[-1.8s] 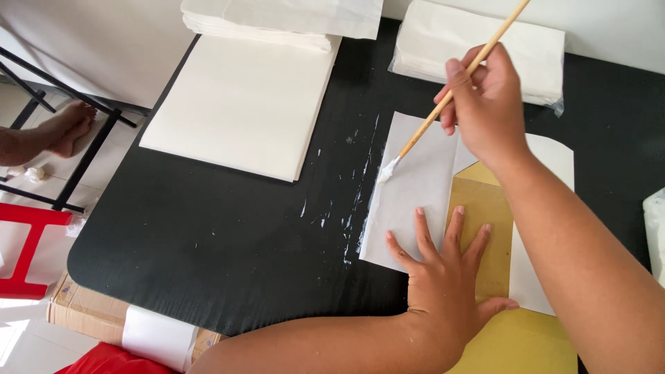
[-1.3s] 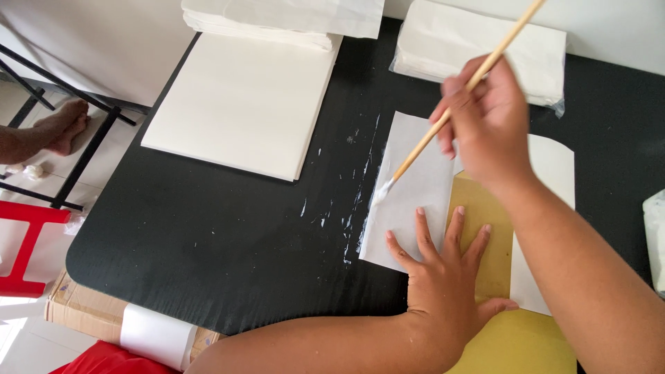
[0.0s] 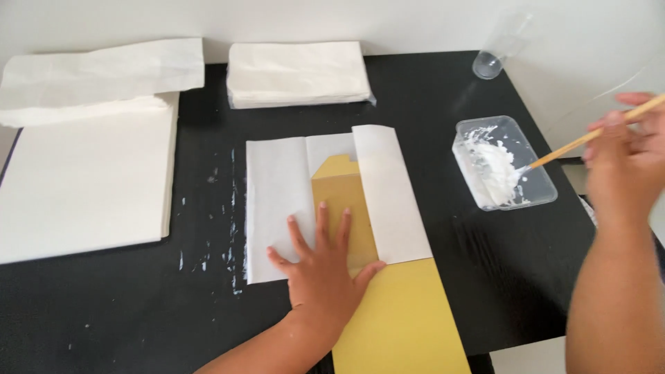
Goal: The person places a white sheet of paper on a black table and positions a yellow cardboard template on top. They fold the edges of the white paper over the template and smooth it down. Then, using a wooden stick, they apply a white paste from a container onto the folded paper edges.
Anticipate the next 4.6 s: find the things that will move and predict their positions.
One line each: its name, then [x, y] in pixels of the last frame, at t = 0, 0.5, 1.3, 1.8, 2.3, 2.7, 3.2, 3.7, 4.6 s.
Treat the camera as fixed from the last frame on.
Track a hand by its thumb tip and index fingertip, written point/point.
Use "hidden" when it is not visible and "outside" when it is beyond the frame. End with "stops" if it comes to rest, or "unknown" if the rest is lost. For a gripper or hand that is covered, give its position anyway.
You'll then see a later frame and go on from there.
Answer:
wooden paste brush: [608, 128] [607, 145] [597, 151] [593, 151] [583, 142] [367, 93] [268, 100] [267, 103] [274, 92]
right hand: [621, 113]/[621, 103] [599, 132]/[604, 143] [611, 132]/[612, 142] [617, 132]/[617, 148] [643, 133]/[632, 129] [361, 80]/[371, 82] [252, 89]/[268, 99] [252, 92]/[266, 101] [260, 85]/[272, 93]

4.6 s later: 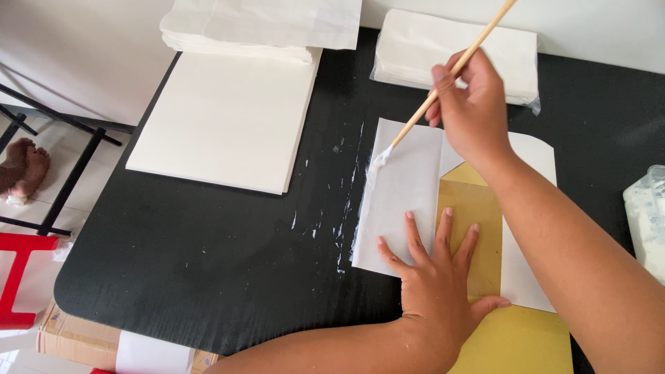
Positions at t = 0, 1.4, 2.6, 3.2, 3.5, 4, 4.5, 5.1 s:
wooden paste brush: [449, 76] [482, 73] [464, 59] [466, 61] [478, 54] [476, 56] [433, 117] [452, 76]
right hand: [438, 64]/[446, 76] [445, 82]/[451, 84] [455, 43]/[464, 51] [460, 44]/[467, 56] [474, 38]/[481, 48] [468, 42]/[474, 53] [411, 123]/[419, 131] [449, 53]/[457, 64]

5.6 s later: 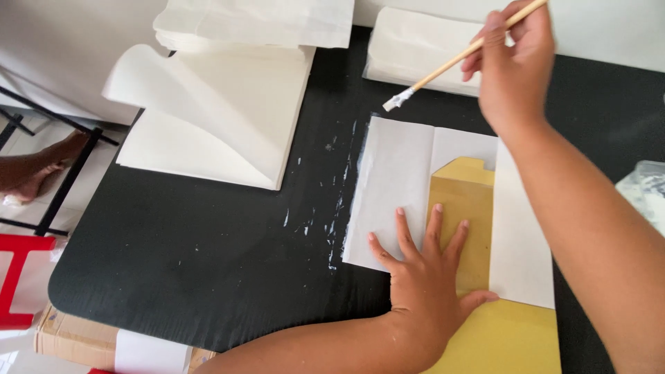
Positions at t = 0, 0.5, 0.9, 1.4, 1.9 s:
wooden paste brush: [478, 45] outside outside outside outside
right hand: [496, 7]/[500, 23] outside outside outside [522, 207]/[502, 175]

